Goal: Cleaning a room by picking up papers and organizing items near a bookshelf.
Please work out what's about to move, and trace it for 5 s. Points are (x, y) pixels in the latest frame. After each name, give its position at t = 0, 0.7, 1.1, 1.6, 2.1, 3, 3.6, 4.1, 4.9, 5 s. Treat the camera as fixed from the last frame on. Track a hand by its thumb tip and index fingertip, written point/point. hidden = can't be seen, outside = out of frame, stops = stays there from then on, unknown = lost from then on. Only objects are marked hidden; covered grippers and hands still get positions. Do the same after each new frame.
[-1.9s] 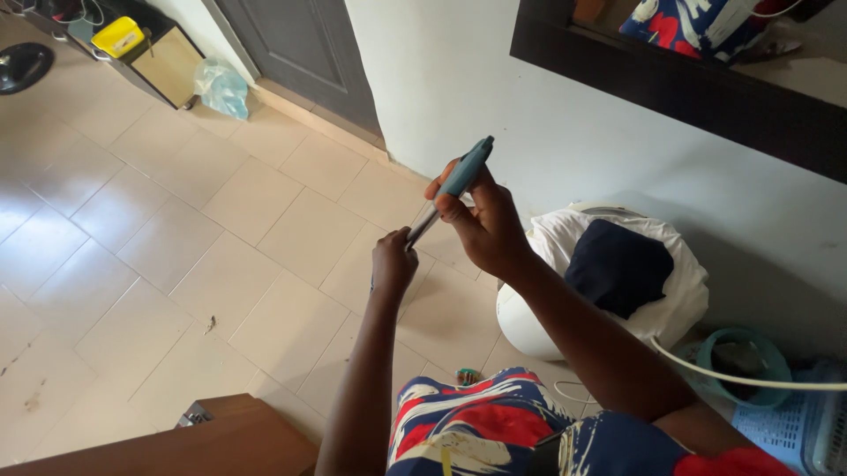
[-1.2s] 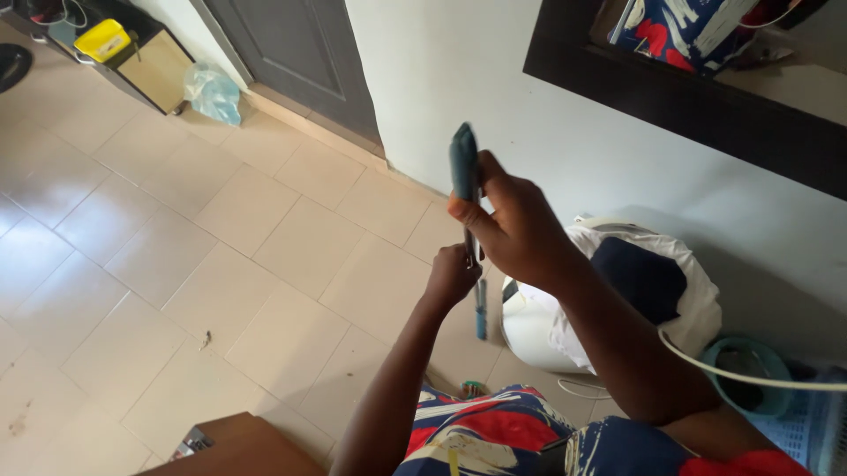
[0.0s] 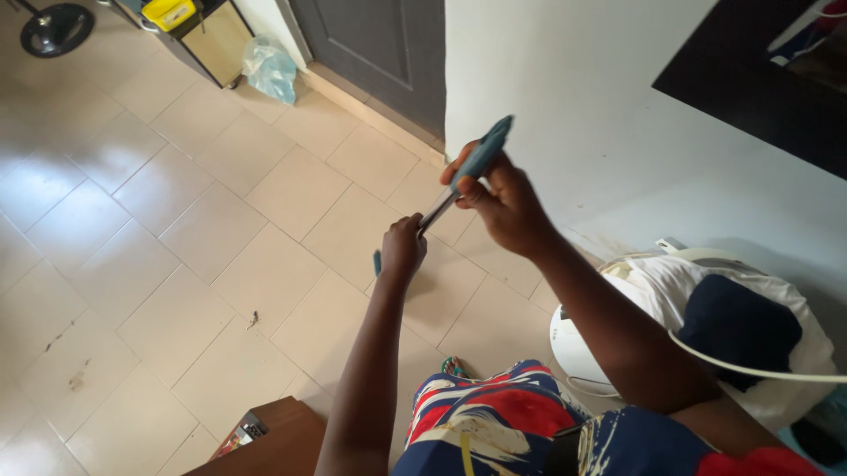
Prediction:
broom with metal pole and teal grip: (425, 225) (471, 211) (473, 211) (450, 187) (461, 158) (490, 167) (438, 171) (403, 170) (417, 178) (420, 184)
left hand: (418, 234)/(421, 224) (475, 228)/(474, 216) (481, 231)/(482, 223) (446, 210)/(449, 204) (448, 183)/(449, 179) (507, 187)/(501, 179) (448, 190)/(445, 177) (400, 200)/(401, 194) (405, 205)/(401, 201) (408, 210)/(406, 206)
right hand: (459, 180)/(458, 166) (469, 151)/(479, 135) (447, 156)/(466, 149) (461, 118)/(462, 110) (517, 66)/(506, 60) (465, 124)/(482, 115) (412, 133)/(420, 124) (416, 108)/(405, 101) (451, 82)/(443, 69) (449, 87)/(442, 75)

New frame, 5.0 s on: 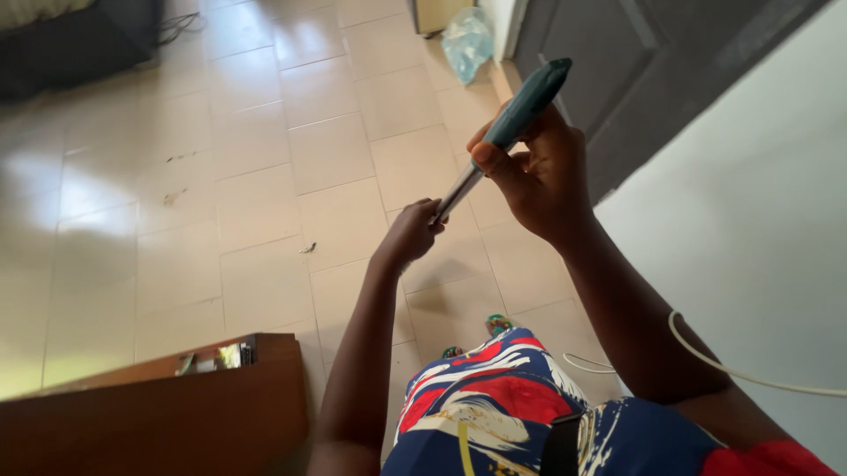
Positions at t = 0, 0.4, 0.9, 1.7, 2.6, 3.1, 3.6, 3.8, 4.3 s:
broom with metal pole and teal grip: (441, 213) (422, 231) (408, 221) (421, 251) (339, 391) (329, 369) (316, 370) (313, 387) (314, 405)
left hand: (440, 226)/(441, 221) (434, 241)/(422, 238) (416, 229)/(410, 229) (419, 254)/(415, 258) (356, 377)/(351, 374) (347, 343)/(344, 339) (340, 339)/(333, 341) (334, 367)/(329, 365) (330, 398)/(329, 396)
right hand: (473, 148)/(487, 133) (440, 137)/(458, 110) (397, 157)/(401, 136) (406, 186)/(396, 155) (287, 397)/(291, 356) (277, 419)/(275, 383) (261, 434)/(251, 398) (249, 406)/(237, 362) (270, 402)/(266, 372)

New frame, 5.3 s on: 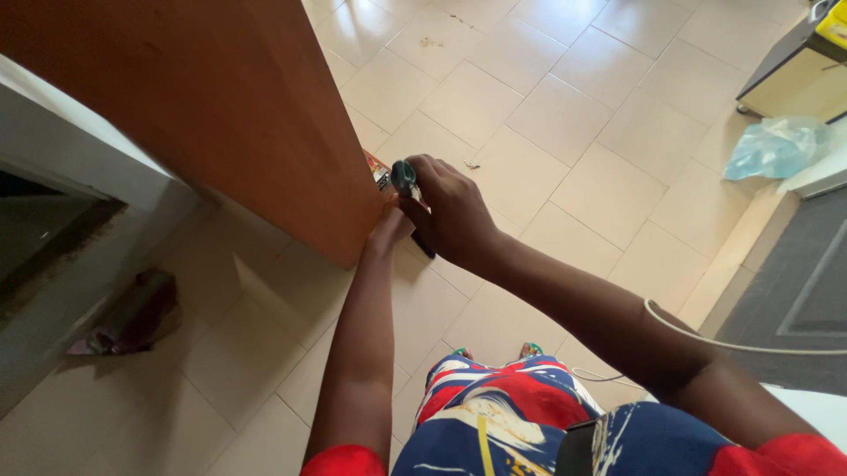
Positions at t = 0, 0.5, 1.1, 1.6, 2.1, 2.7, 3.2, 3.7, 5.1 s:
broom with metal pole and teal grip: (405, 202) (431, 191) (468, 235) (519, 209) (540, 182) (579, 197) (577, 221) (578, 196) (652, 284)
left hand: (423, 200)/(420, 193) (443, 196)/(442, 192) (458, 251)/(460, 246) (504, 228)/(500, 220) (520, 188)/(520, 187) (545, 220)/(544, 209) (548, 244)/(543, 231) (553, 210)/(547, 204) (613, 305)/(618, 297)
right hand: (400, 199)/(405, 174) (421, 176)/(430, 151) (512, 151)/(532, 131) (562, 160)/(578, 138) (587, 178)/(598, 160) (731, 106)/(746, 82) (678, 133)/(690, 127) (662, 156)/(681, 144) (810, 198)/outside

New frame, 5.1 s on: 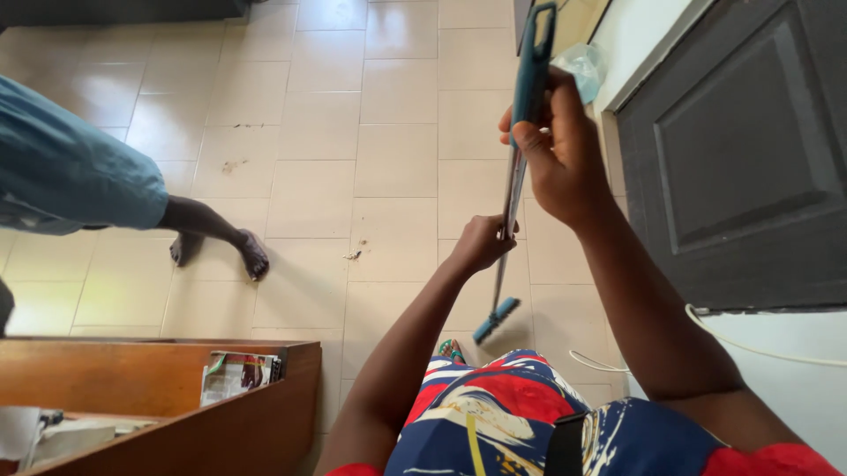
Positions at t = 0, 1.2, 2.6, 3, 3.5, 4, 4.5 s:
broom with metal pole and teal grip: (508, 225) (478, 191) (582, 214) (553, 202) (527, 188) (593, 216) (618, 232)
left hand: (511, 244)/(509, 234) (463, 201)/(463, 193) (565, 228)/(566, 220) (531, 213)/(534, 206) (498, 200)/(506, 192) (566, 233)/(568, 224) (593, 262)/(598, 252)
right hand: (513, 119)/(520, 77) (571, 140)/(572, 119) (610, 130)/(630, 119) (640, 122)/(651, 111) (648, 134)/(660, 123) (706, 115)/(720, 104) (684, 99)/(713, 79)

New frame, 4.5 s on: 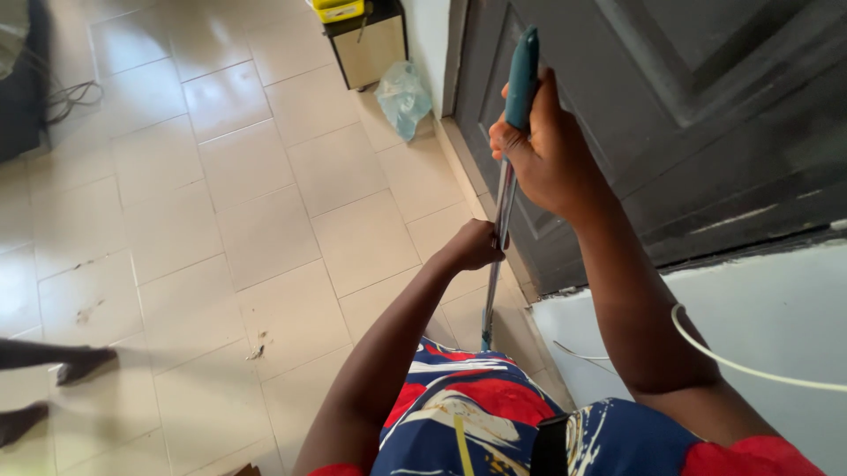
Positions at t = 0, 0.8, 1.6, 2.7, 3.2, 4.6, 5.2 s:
broom with metal pole and teal grip: (502, 234) (483, 205) (446, 174) (452, 189) (407, 175) (430, 168) (365, 179)
left hand: (500, 259)/(502, 248) (490, 225)/(494, 218) (463, 172)/(457, 153) (458, 215)/(463, 206) (407, 193)/(411, 188) (435, 195)/(439, 185) (369, 202)/(371, 199)
right hand: (491, 119)/(510, 95) (451, 126)/(468, 100) (418, 145)/(426, 134) (417, 111)/(427, 87) (415, 104)/(421, 88) (389, 88)/(400, 63) (361, 89)/(361, 70)

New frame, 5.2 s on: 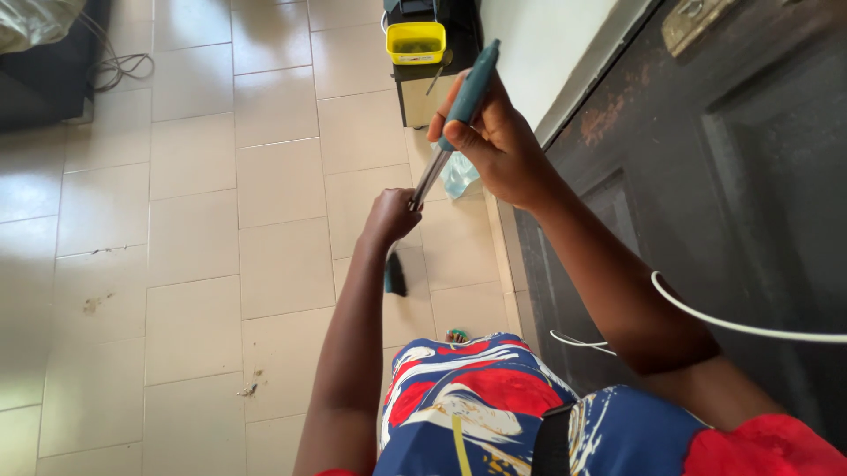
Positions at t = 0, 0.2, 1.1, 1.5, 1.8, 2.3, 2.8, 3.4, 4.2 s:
broom with metal pole and teal grip: (418, 198) (406, 199) (455, 194) (406, 203) (374, 210) (304, 219) (265, 211) (337, 169) (304, 151)
left hand: (414, 213)/(417, 209) (401, 211)/(405, 207) (462, 210)/(462, 201) (414, 221)/(415, 213) (387, 226)/(388, 219) (321, 237)/(320, 229) (284, 225)/(285, 214) (363, 192)/(362, 185) (312, 182)/(316, 174)
right hand: (446, 127)/(449, 104) (454, 125)/(452, 100) (414, 136)/(423, 110) (379, 135)/(384, 117) (341, 140)/(347, 120) (282, 151)/(287, 132) (281, 132)/(289, 109) (261, 66)/(280, 34) (288, 83)/(291, 62)

